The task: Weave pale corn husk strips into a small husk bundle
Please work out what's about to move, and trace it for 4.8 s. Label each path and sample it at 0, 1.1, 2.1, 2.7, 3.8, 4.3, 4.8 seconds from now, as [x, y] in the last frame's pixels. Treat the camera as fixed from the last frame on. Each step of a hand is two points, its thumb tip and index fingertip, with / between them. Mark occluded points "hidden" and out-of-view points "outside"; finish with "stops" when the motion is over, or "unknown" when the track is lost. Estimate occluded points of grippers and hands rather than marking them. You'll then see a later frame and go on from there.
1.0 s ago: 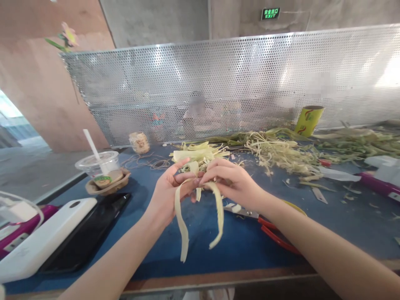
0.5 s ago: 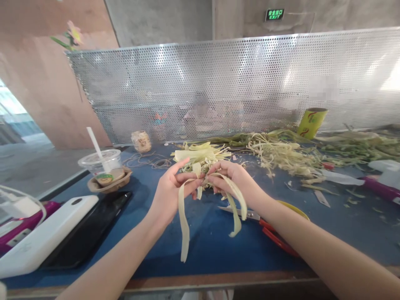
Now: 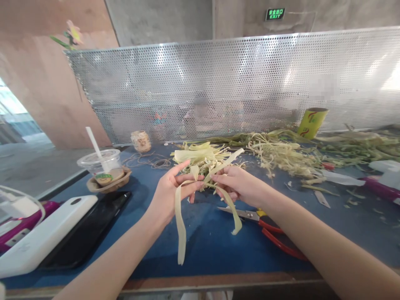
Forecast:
pale woven corn husk strip bundle: [198, 178] [196, 189] [202, 187] [203, 188] [197, 213] [219, 195] [219, 199]
left hand: [205, 183]/[190, 161] [217, 196]/[190, 163] [218, 195]/[187, 164] [216, 193]/[197, 170] unknown
right hand: [209, 176]/[216, 183] [218, 176]/[206, 164] [212, 173]/[211, 174] [217, 177]/[209, 182] [198, 207]/[186, 213] [226, 173]/[205, 186] [221, 187]/[214, 198]

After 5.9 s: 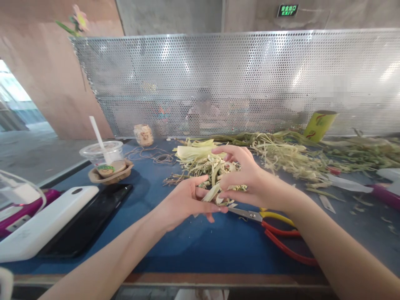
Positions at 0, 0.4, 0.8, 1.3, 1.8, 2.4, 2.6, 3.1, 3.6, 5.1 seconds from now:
pale woven corn husk strip bundle: [212, 193] [212, 193] [213, 193] [214, 195] [214, 196] [214, 190] [212, 184] [209, 176] [203, 173] [197, 161]
left hand: [225, 209]/[225, 184] [225, 212]/[223, 188] [224, 206]/[216, 180] [221, 206]/[210, 176] [220, 208]/[211, 174] [221, 200]/[207, 171] [220, 196]/[206, 169] [216, 187]/[217, 178] [208, 183]/[211, 183] [195, 169]/[182, 155]
right hand: [223, 193]/[224, 197] [224, 195]/[226, 200] [225, 196]/[235, 202] [224, 202]/[230, 208] [223, 204]/[224, 213] [221, 201]/[225, 206] [220, 194]/[225, 194] [217, 191]/[220, 191] [221, 178]/[208, 179] [244, 197]/[239, 200]

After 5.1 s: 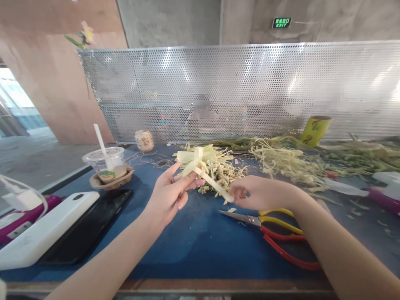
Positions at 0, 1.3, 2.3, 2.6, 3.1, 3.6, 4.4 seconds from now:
pale woven corn husk strip bundle: [197, 166] [217, 174] [235, 164] [224, 188] [221, 195] [222, 191] [216, 187]
left hand: [195, 174]/[183, 161] [215, 185]/[179, 155] [214, 219]/[204, 163] [198, 185]/[187, 146] [210, 196]/[198, 154] [207, 194]/[195, 151] [200, 181]/[170, 143]
right hand: [243, 202]/[238, 204] [213, 181]/[211, 188] [237, 153]/[230, 151] [220, 196]/[210, 193] [223, 201]/[209, 196] [222, 201]/[209, 196] [222, 193]/[207, 186]

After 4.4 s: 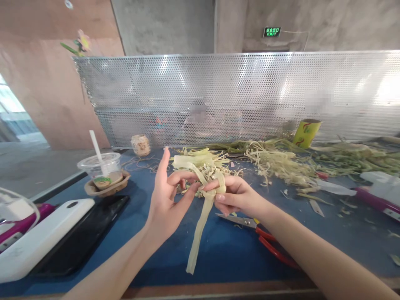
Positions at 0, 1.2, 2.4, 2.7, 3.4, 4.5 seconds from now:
pale woven corn husk strip bundle: [211, 191] [208, 190] [203, 183] [201, 188] [203, 186] [205, 191]
left hand: [196, 185]/[166, 149] [207, 191]/[192, 161] [204, 186]/[188, 158] [210, 189]/[188, 158] [205, 187]/[187, 157] [209, 196]/[173, 149]
right hand: [217, 196]/[202, 190] [212, 186]/[197, 183] [214, 182]/[206, 170] [211, 190]/[202, 174] [218, 187]/[215, 175] [205, 196]/[211, 197]

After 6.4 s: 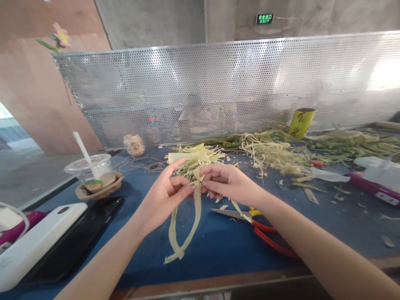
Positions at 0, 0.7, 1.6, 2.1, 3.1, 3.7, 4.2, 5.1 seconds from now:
left hand: [195, 183]/[185, 158] [200, 185]/[174, 152] [201, 194]/[167, 147] [196, 189]/[158, 147] [203, 189]/[182, 160] [203, 190]/[186, 162] [200, 193]/[179, 161] [190, 184]/[181, 152]
right hand: [204, 188]/[199, 180] [206, 185]/[208, 173] [197, 196]/[202, 195] [197, 187]/[200, 187] [196, 185]/[197, 195] [201, 176]/[197, 183] [200, 189]/[208, 194] [200, 180]/[204, 193]

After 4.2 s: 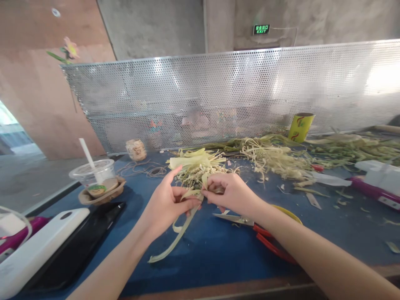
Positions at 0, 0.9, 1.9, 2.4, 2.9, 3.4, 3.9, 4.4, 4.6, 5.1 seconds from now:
pale woven corn husk strip bundle: [198, 194] [199, 191] [200, 191] [200, 194] [197, 194] [192, 193] [192, 193] [192, 185] [191, 188] [199, 180]
left hand: [202, 198]/[182, 166] [192, 188]/[184, 158] [208, 195]/[188, 167] [211, 199]/[185, 167] [211, 202]/[185, 169] [194, 186]/[189, 174] [192, 190]/[182, 170] [186, 181]/[177, 161] [193, 184]/[181, 164] [189, 183]/[174, 162]
right hand: [203, 193]/[211, 199] [202, 185]/[207, 198] [200, 189]/[203, 192] [201, 190]/[199, 189] [201, 191]/[200, 189] [213, 187]/[199, 180] [207, 197]/[200, 203] [214, 187]/[201, 198] [197, 202]/[193, 211] [204, 178]/[206, 185]

